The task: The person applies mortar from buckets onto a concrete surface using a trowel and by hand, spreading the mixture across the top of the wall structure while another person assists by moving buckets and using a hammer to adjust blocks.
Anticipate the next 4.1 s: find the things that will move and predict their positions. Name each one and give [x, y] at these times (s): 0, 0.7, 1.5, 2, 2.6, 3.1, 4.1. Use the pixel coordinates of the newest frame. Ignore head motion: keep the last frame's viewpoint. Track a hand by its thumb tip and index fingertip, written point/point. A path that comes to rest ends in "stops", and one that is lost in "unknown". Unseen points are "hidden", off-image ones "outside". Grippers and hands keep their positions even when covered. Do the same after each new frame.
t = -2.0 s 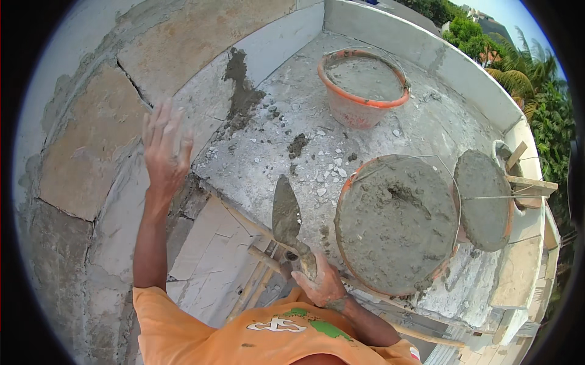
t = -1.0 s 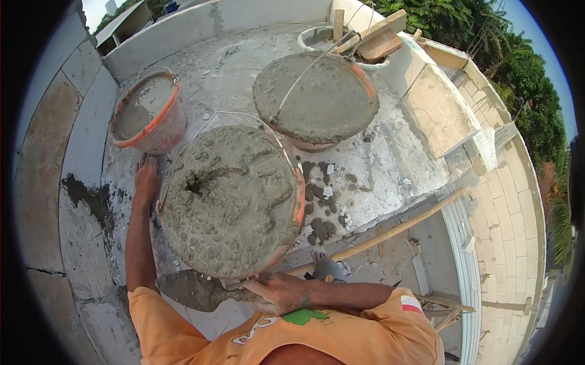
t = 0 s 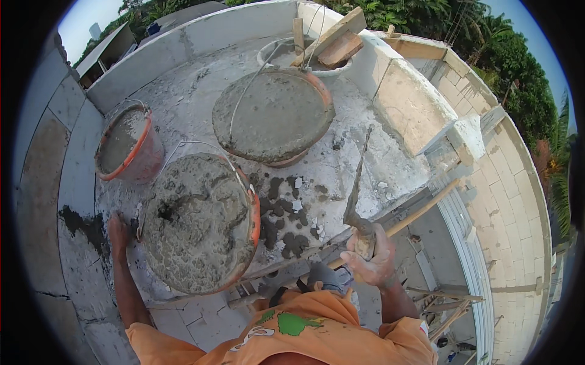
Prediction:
pointed steel trowel with wooden handle: [355, 208] [380, 138] [383, 143] stops
orange bucket of lumpy mortar: [199, 224] [199, 224] [199, 224] [199, 224] [199, 224] [201, 225] [171, 156]
left hand: [120, 217]/[119, 213] [137, 268]/[126, 262] [154, 265]/[143, 260] [169, 269]/[159, 263] [184, 265]/[166, 259] [267, 265]/[204, 248] [209, 185]/[158, 182]
right hand: [344, 254]/[352, 233] [386, 161]/[396, 149] [371, 134]/[374, 114] [201, 145]/[187, 123] [177, 142]/[185, 124] [132, 177]/[141, 152] [118, 91]/[125, 78]

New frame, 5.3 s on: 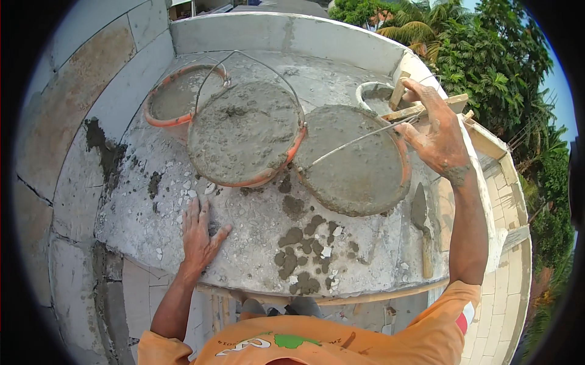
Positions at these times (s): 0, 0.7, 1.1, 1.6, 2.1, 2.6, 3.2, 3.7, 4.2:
wooden plastering float: [439, 106] [439, 106] [439, 106] [439, 106] [439, 106] [439, 106] [439, 106] [437, 114] [470, 92]
right hand: [403, 124]/[407, 83] [368, 76]/[370, 70] [426, 82]/[434, 61] [446, 77]/[454, 75] [428, 75]/[432, 78] [423, 81]/[430, 74] [466, 87]/[479, 93] [438, 113]/[440, 118] [478, 80]/[492, 93]

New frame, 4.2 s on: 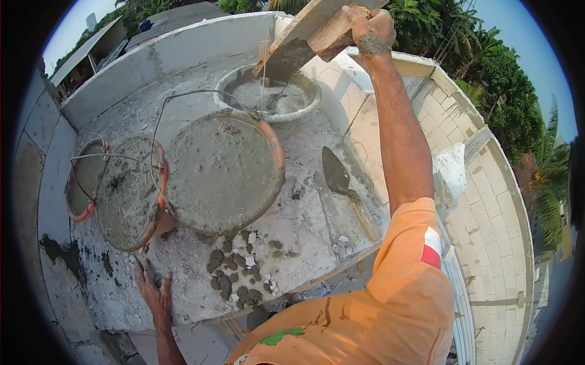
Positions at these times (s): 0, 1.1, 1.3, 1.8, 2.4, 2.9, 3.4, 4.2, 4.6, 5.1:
orange bucket of lumpy mortar: [132, 193] [132, 193] [132, 193] [132, 193] [132, 193] [132, 193] [132, 193] [143, 166] [151, 128] [152, 127]
wooden plastering float: [315, 29] [454, 174] [435, 195] [425, 198] [428, 200] [408, 220] stops
left hand: [167, 276]/[145, 262] [161, 273]/[143, 261] [163, 273]/[143, 259] [165, 275]/[144, 262] [168, 273]/[146, 259] [174, 274]/[148, 260] [169, 241]/[133, 231] [179, 182]/[148, 192] [179, 146]/[142, 156] [143, 181]/[134, 171]
right hand: [341, 9]/[370, 15] [473, 192]/[467, 193] [452, 201]/[446, 201] [440, 196]/[430, 194] [443, 200]/[435, 206] [410, 128]/[418, 112] [98, 168]/[94, 123] [100, 108]/[109, 94] [120, 77]/[129, 67] [130, 66]/[144, 47]

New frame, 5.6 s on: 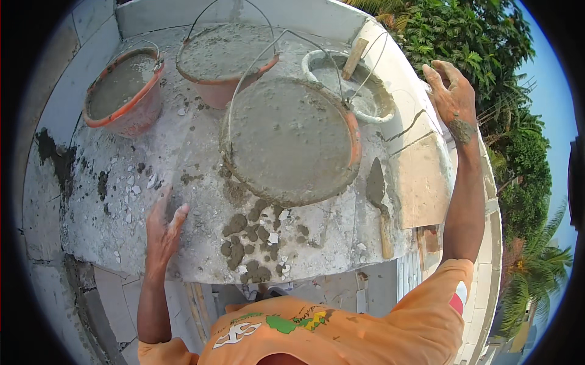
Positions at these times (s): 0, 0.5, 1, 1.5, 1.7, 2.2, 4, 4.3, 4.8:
claw hammer with wooden handle: [353, 60] [353, 60] [353, 60] [353, 60] [354, 69] [352, 83] [363, 100] [353, 89] [363, 102]
right hand: [422, 69]/[432, 64] [386, 36]/[371, 43] [380, 55]/[373, 54] [354, 49]/[369, 46] [356, 43]/[367, 39] [360, 61]/[370, 56] [380, 109]/[384, 107] [373, 97]/[371, 91] [378, 110]/[387, 106]

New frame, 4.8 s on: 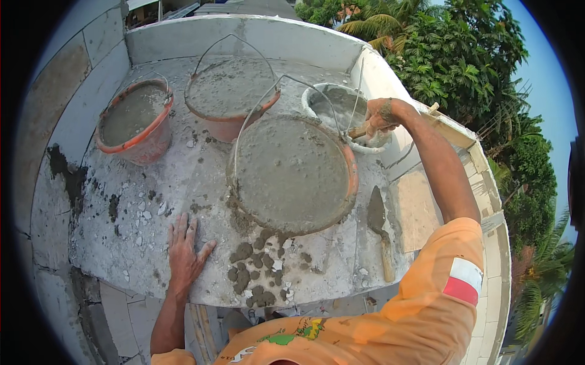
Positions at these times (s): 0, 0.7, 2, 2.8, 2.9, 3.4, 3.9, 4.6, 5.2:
claw hammer with wooden handle: [357, 131] [363, 127] [368, 128] [455, 232] [464, 245] [466, 307] [466, 258] [461, 255] [458, 257]
right hand: [373, 137]/[381, 132] [374, 134]/[383, 127] [389, 140]/[392, 132] [453, 226]/[454, 213] [461, 254]/[461, 240] [454, 322]/[452, 320] [463, 262]/[459, 270] [463, 268]/[470, 272] [394, 203]/[402, 183]

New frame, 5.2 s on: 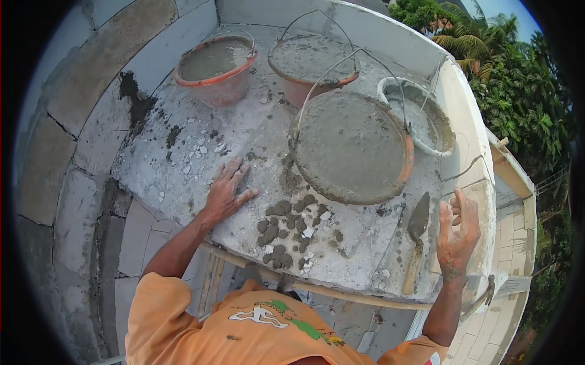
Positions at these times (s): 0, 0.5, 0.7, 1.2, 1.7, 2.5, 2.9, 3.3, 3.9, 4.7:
pointed steel trowel with wooden handle: [417, 239] [417, 239] [420, 240] [479, 190] [432, 105] [441, 123] [432, 117] [439, 128] [439, 116] [440, 117]
right hand: [441, 207]/[454, 189] [419, 233]/[438, 233] [404, 263]/[424, 261] [470, 226]/[483, 220] [459, 105]/[459, 103] [449, 124]/[448, 119] [444, 122]/[446, 114] [450, 120]/[451, 122] [452, 111]/[454, 109] [457, 113]/[457, 107]

